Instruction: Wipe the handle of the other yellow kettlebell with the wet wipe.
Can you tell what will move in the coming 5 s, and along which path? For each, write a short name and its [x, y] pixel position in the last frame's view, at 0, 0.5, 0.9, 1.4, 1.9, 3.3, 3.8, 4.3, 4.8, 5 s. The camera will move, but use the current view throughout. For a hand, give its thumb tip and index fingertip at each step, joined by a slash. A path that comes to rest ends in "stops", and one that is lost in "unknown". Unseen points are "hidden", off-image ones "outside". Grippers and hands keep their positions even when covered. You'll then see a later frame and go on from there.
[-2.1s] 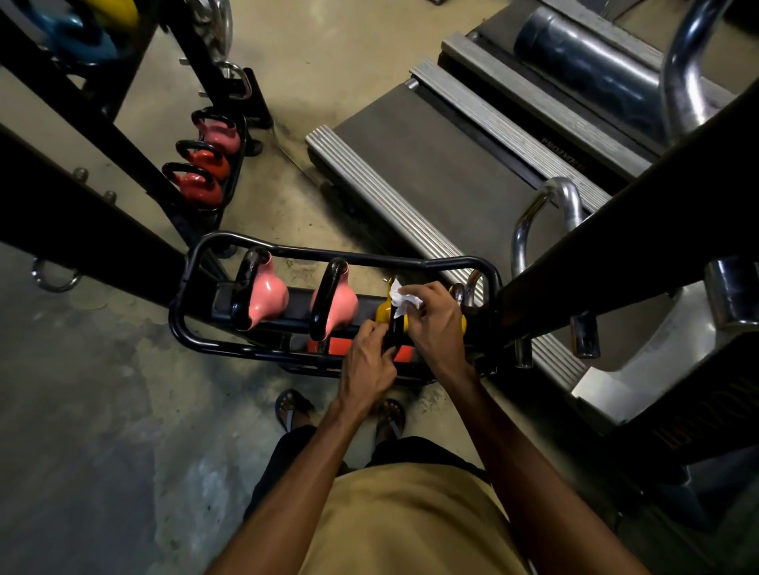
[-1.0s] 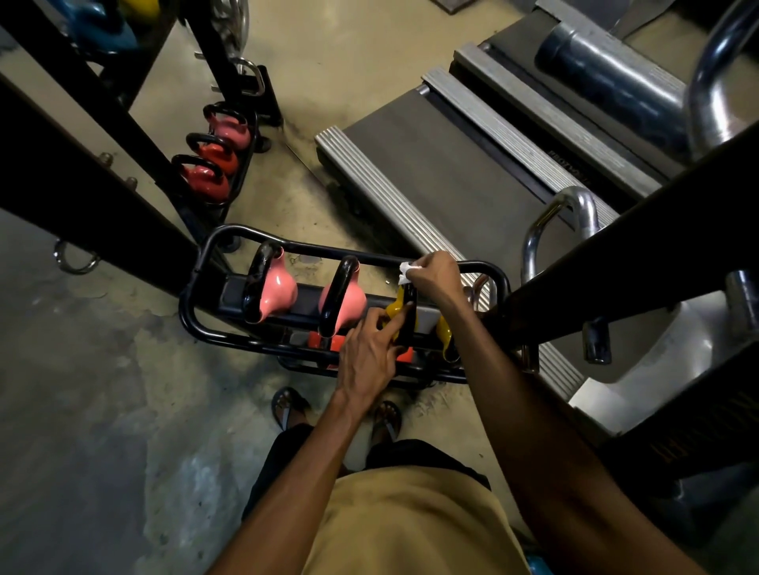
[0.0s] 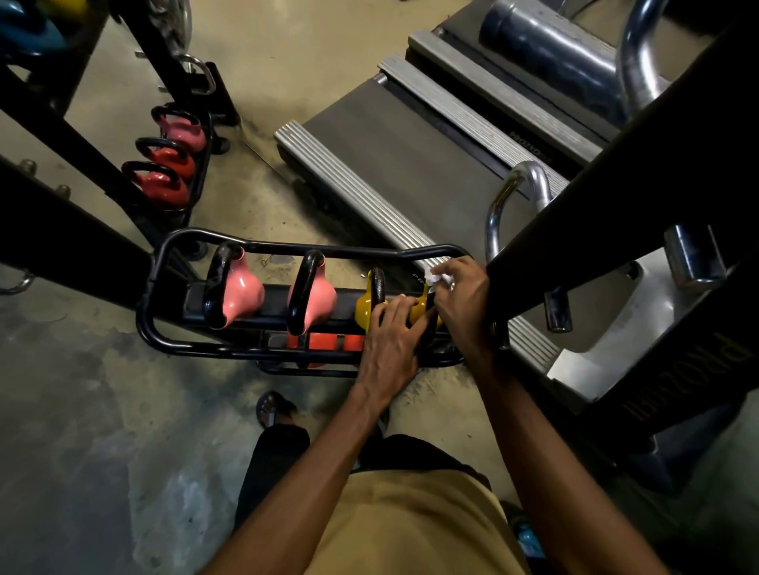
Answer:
white wet wipe: [435, 279] [437, 284] [430, 278] [423, 271] [431, 309] [432, 314] stops
left hand: [411, 352]/[431, 305] [412, 343]/[430, 301] [413, 343]/[430, 300] [416, 343]/[430, 300] [415, 333]/[418, 279] [418, 338]/[421, 282] [421, 335]/[418, 281] [424, 334]/[419, 276] stops
right hand: [439, 279]/[432, 276] [444, 283]/[437, 275] [427, 264]/[431, 265] [423, 272]/[434, 270] [431, 319]/[427, 306] [433, 308]/[433, 314] [436, 278]/[435, 272] [425, 288]/[421, 283] [437, 317]/[436, 308] [437, 323]/[437, 318]

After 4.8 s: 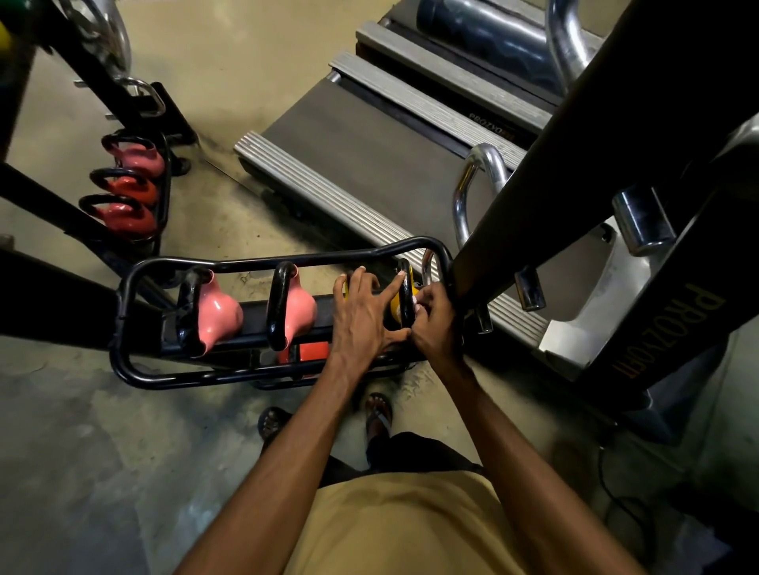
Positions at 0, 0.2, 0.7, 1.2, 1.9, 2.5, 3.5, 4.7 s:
white wet wipe: [417, 306] [414, 311] [409, 310] [408, 292] [388, 265] [411, 304] [420, 342] hidden
left hand: [411, 327]/[396, 269] [409, 327]/[396, 269] [408, 321]/[401, 271] [394, 306]/[383, 260] [402, 329]/[371, 269] [417, 329]/[402, 273] [388, 318]/[404, 267] [417, 321]/[404, 266]
right hand: [420, 310]/[417, 302] [419, 317]/[418, 312] [414, 312]/[411, 311] [409, 290]/[403, 292] [402, 258]/[396, 252] [419, 316]/[422, 309] [427, 344]/[424, 344] [412, 330]/[406, 303]

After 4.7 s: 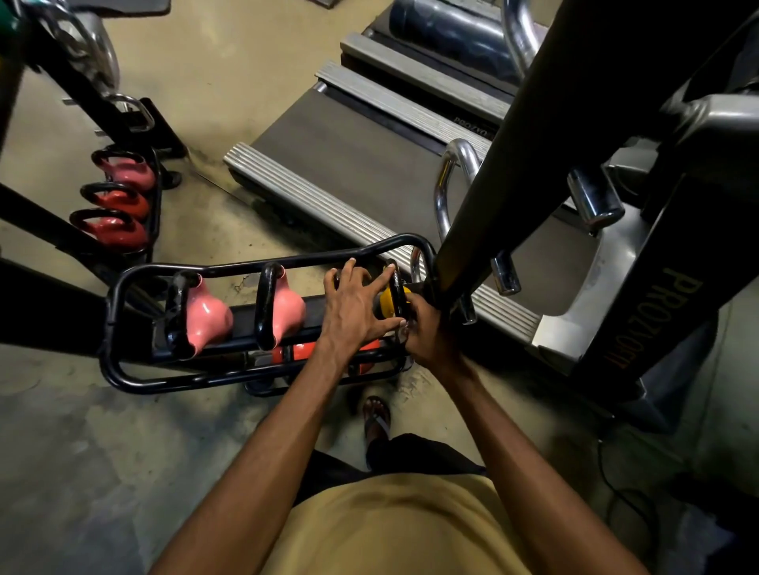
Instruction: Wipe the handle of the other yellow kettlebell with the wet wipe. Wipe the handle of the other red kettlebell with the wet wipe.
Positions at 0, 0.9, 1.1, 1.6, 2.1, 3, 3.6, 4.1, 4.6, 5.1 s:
white wet wipe: hidden [398, 366] [358, 398] [297, 390] [290, 349] [290, 332] [295, 359] [291, 366] [284, 353] [281, 354]
left hand: [402, 316]/[387, 262] [370, 353]/[368, 306] [319, 409]/[316, 369] [277, 417]/[269, 391] [290, 387]/[282, 361] [290, 385]/[282, 360] [291, 385]/[283, 359] [291, 385]/[283, 360] [291, 384]/[274, 363] [292, 385]/[258, 354]
right hand: [398, 325]/[392, 298] [403, 371]/[400, 358] [363, 402]/[360, 386] [297, 387]/[293, 387] [291, 348]/[289, 346] [290, 331]/[289, 329] [293, 359]/[294, 359] [294, 365]/[290, 363] [287, 352]/[281, 352] [282, 353]/[280, 353]

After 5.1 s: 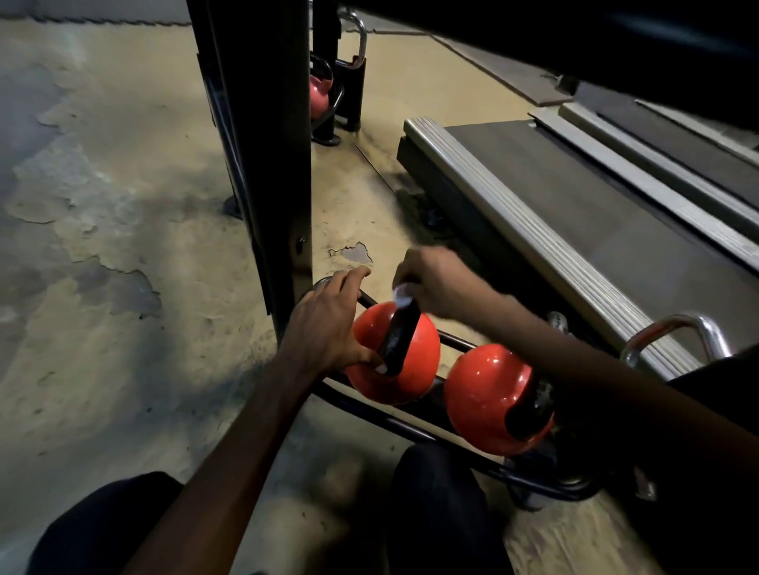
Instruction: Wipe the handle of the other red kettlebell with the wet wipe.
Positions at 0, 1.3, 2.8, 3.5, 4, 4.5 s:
white wet wipe: [403, 295] [434, 254] [437, 267] [391, 327] [372, 363] [374, 362]
left hand: [392, 368]/[368, 266] [390, 369]/[361, 265] [389, 375]/[390, 268] [377, 372]/[400, 275] [360, 347]/[409, 283] [362, 344]/[410, 282]
right hand: [406, 295]/[401, 293] [427, 257]/[430, 258] [438, 269]/[439, 268] [390, 327]/[384, 324] [376, 365]/[376, 368] [379, 365]/[378, 365]

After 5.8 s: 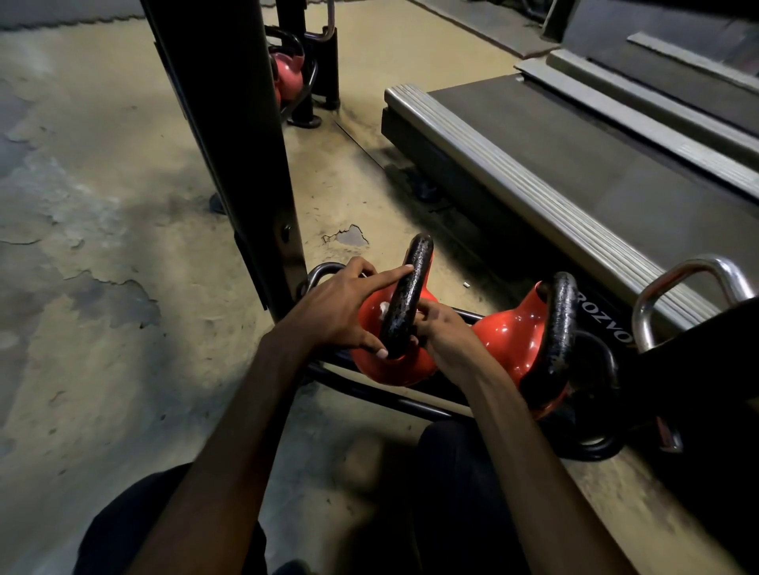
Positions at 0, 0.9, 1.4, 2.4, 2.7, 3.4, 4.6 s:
white wet wipe: [385, 309] [400, 263] [436, 265] [420, 324] [425, 300] [404, 239] [575, 279]
left hand: [384, 355]/[407, 262] [384, 355]/[406, 262] [387, 355]/[408, 263] [384, 356]/[407, 262] [382, 356]/[406, 262] [389, 354]/[377, 240] [498, 375]/[512, 315]
right hand: [405, 329]/[392, 307] [415, 295]/[403, 283] [432, 272]/[443, 267] [413, 330]/[421, 322] [419, 309]/[425, 299] [407, 237]/[416, 237] [582, 280]/[576, 281]

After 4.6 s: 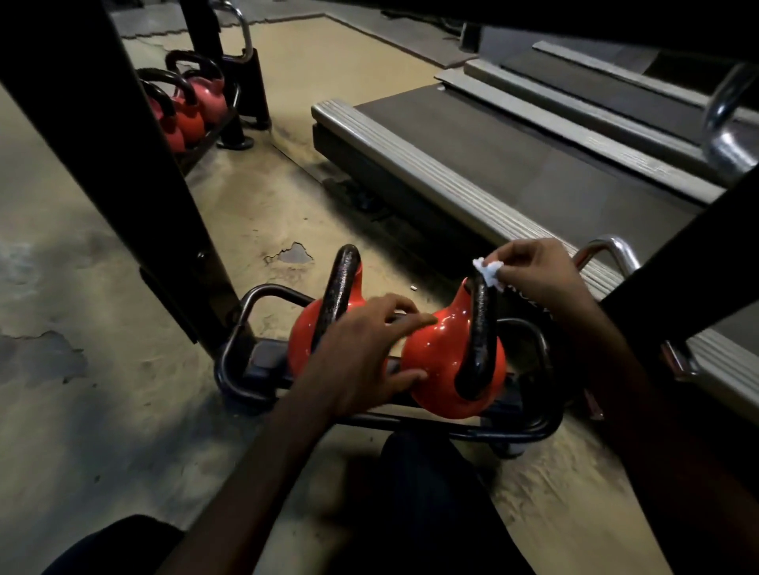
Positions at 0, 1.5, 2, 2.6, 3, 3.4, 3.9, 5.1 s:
white wet wipe: [489, 272] [464, 281] [464, 275] [492, 269] [498, 283] [499, 356] [485, 314] [462, 284]
left hand: [425, 375]/[431, 314] [466, 393]/[475, 326] [470, 394]/[478, 323] [470, 397]/[478, 322] [468, 396]/[477, 321] [468, 396]/[477, 324] [470, 394]/[465, 313] [469, 392]/[435, 295]
right hand: [495, 271]/[490, 273] [466, 279]/[468, 271] [462, 276]/[467, 275] [490, 277]/[487, 272] [489, 298]/[490, 286] [498, 363]/[498, 358] [485, 317]/[486, 310] [461, 285]/[465, 279]

